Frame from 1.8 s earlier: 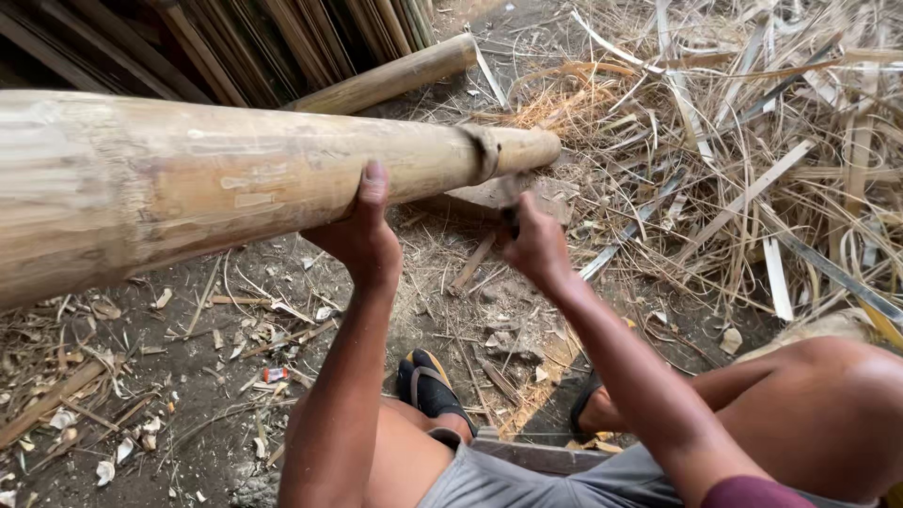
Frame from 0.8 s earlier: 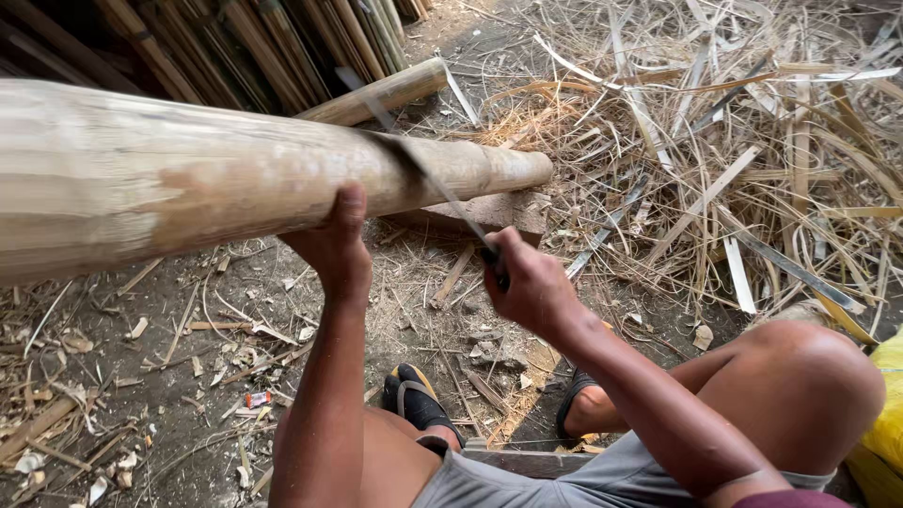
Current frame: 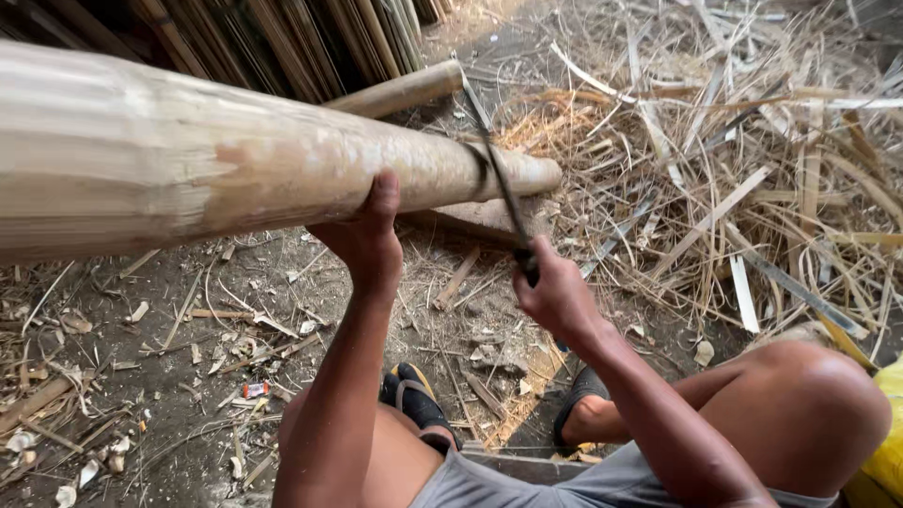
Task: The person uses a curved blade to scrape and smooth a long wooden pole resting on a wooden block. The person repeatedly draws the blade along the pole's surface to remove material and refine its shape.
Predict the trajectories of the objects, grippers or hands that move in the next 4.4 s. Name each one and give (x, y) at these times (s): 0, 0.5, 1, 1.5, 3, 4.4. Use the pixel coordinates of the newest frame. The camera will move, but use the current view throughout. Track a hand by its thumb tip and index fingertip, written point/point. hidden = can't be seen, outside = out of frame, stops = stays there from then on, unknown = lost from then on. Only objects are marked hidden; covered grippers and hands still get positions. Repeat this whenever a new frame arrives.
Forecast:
long thick bamboo pole: (317, 167) (315, 176) (325, 163) (323, 127) (328, 156) (322, 140)
long machete blade with black and blue handle: (501, 181) (458, 186) (470, 192) (516, 193) (487, 203) (558, 217)
left hand: (388, 183)/(300, 162) (377, 182)/(303, 168) (393, 166)/(315, 159) (371, 158)/(318, 116) (379, 161)/(302, 150) (346, 173)/(303, 145)
right hand: (523, 282)/(527, 275) (503, 275)/(511, 265) (496, 275)/(504, 268) (531, 285)/(540, 268) (512, 256)/(519, 247) (560, 276)/(569, 264)

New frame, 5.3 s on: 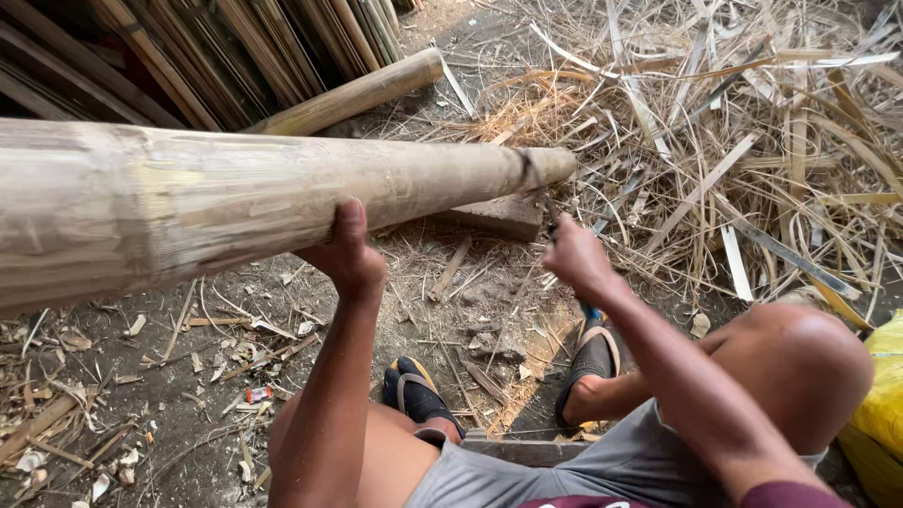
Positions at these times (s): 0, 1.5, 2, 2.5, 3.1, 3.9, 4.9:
long thick bamboo pole: (317, 192) (311, 183) (302, 175) (292, 191) (308, 178) (250, 147) (271, 198)
long machete blade with black and blue handle: (547, 195) (488, 192) (478, 195) (500, 180) (550, 233) (456, 183) (406, 181)
left hand: (349, 209)/(290, 195) (346, 185)/(289, 188) (344, 173)/(281, 179) (321, 182)/(264, 190) (347, 168)/(296, 174) (318, 164)/(277, 137) (345, 202)/(295, 179)
right hand: (550, 252)/(551, 243) (515, 273)/(516, 265) (511, 265)/(515, 257) (513, 258)/(516, 248) (542, 274)/(545, 277) (486, 255)/(489, 243) (444, 233)/(447, 215)

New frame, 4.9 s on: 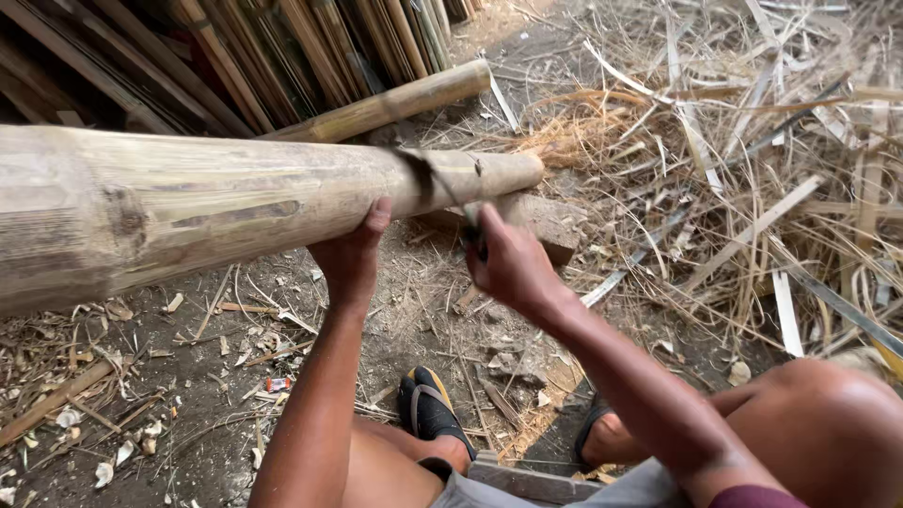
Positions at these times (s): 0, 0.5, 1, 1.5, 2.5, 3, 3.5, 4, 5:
long thick bamboo pole: (310, 193) (303, 197) (296, 201) (308, 193) (311, 185) (300, 186) (319, 158) (306, 159) (325, 164)
long machete blade with black and blue handle: (444, 186) (434, 193) (402, 163) (396, 153) (475, 140) (496, 165) (547, 201) (436, 143) (458, 178)
left hand: (383, 205)/(336, 176) (381, 200)/(305, 193) (373, 202)/(300, 196) (381, 185)/(322, 179) (384, 170)/(329, 168) (368, 175)/(314, 177) (382, 170)/(330, 145) (368, 164)/(299, 148) (394, 172)/(317, 160)
right hand: (477, 243)/(483, 225) (471, 250)/(475, 244) (469, 244)/(477, 246) (463, 237)/(469, 229) (483, 214)/(481, 200) (500, 225)/(509, 215) (550, 247)/(561, 239) (491, 240)/(494, 229) (482, 246)/(489, 243)

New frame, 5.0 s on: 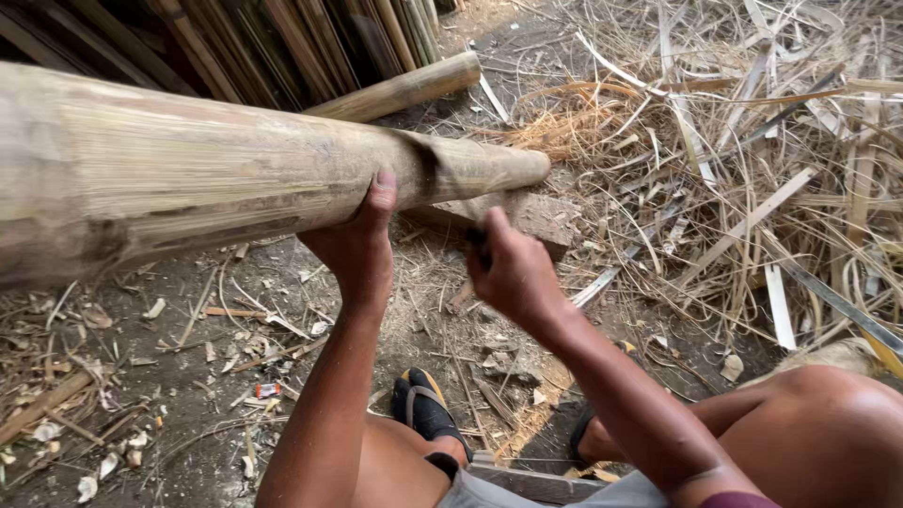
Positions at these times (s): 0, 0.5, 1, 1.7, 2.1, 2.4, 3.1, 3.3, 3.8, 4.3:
long thick bamboo pole: (310, 172) (311, 178) (314, 180) (295, 184) (301, 188) (295, 187) (296, 187) (316, 185) (305, 193) (296, 200)
long machete blade with black and blue handle: (451, 181) (452, 182) (440, 160) (391, 154) (448, 177) (543, 201) (524, 186) (446, 171) (469, 179) (432, 162)
left hand: (386, 181)/(302, 167) (377, 174)/(301, 167) (376, 177)/(294, 173) (364, 199)/(297, 173) (368, 187)/(304, 170) (360, 191)/(306, 168) (379, 215)/(334, 161) (390, 229)/(368, 178) (378, 247)/(362, 170) (362, 261)/(337, 169)
right hand: (478, 251)/(484, 247) (479, 257)/(487, 253) (480, 247)/(488, 235) (471, 250)/(479, 237) (478, 249)/(490, 236) (535, 248)/(540, 240) (542, 249)/(542, 236) (496, 252)/(505, 256) (509, 264)/(514, 258) (495, 249)/(501, 239)

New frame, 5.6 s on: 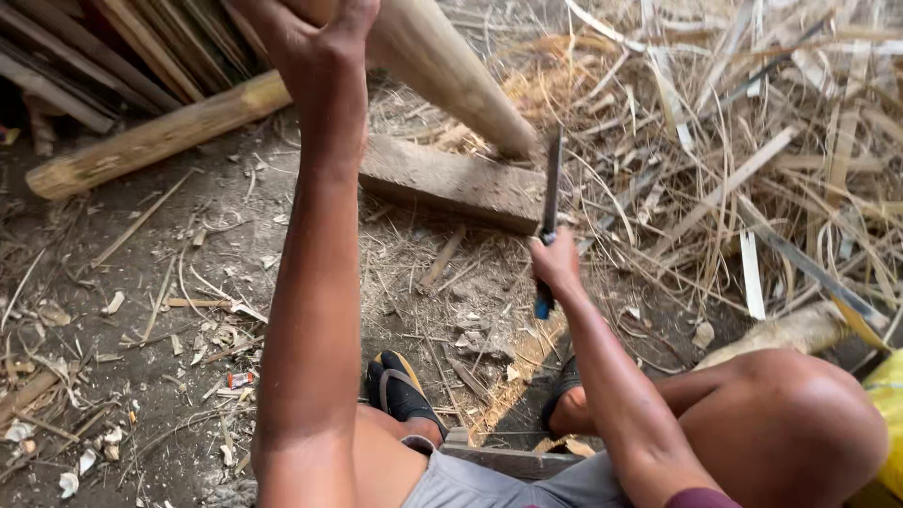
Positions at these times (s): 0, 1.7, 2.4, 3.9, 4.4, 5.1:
long thick bamboo pole: (409, 40) (503, 67) outside (406, 69) (406, 60) (430, 47)
long machete blade with black and blue handle: (552, 190) (546, 199) (534, 202) (539, 179) (579, 139) (549, 183)
left hand: (370, 14)/outside (497, 41)/(468, 8) (496, 65)/outside (446, 100)/(377, 70) (444, 81)/(381, 57) (464, 76)/(390, 41)
right hand: (538, 246)/(547, 244) (536, 251)/(546, 245) (523, 256)/(536, 241) (538, 236)/(544, 229) (549, 206)/(558, 207) (541, 238)/(550, 240)

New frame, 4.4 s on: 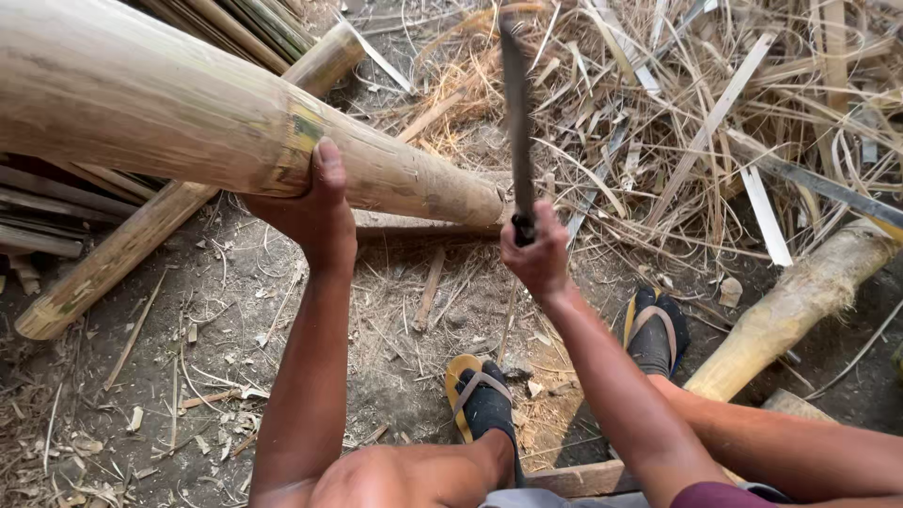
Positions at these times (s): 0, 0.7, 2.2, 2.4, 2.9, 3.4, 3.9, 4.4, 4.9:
long thick bamboo pole: (275, 135) (295, 113) (326, 133) (342, 130) (300, 136) (326, 133) (328, 139) (328, 129) (338, 119)
long machete blade with black and blue handle: (519, 134) (507, 184) (503, 187) (512, 122) (501, 163) (497, 172) (503, 190) (501, 180) (508, 174)
left hand: (324, 145)/(251, 139) (345, 132)/(252, 120) (379, 171)/(280, 152) (393, 166)/(297, 145) (352, 172)/(271, 148) (373, 171)/(279, 140) (378, 170)/(284, 148) (381, 171)/(299, 147) (392, 155)/(298, 135)
right hand: (510, 216)/(520, 214) (516, 246)/(527, 245) (516, 253)/(523, 245) (526, 225)/(538, 223) (521, 237)/(531, 233) (517, 242)/(523, 234) (521, 249)/(529, 240) (519, 250)/(528, 239) (518, 245)/(530, 230)

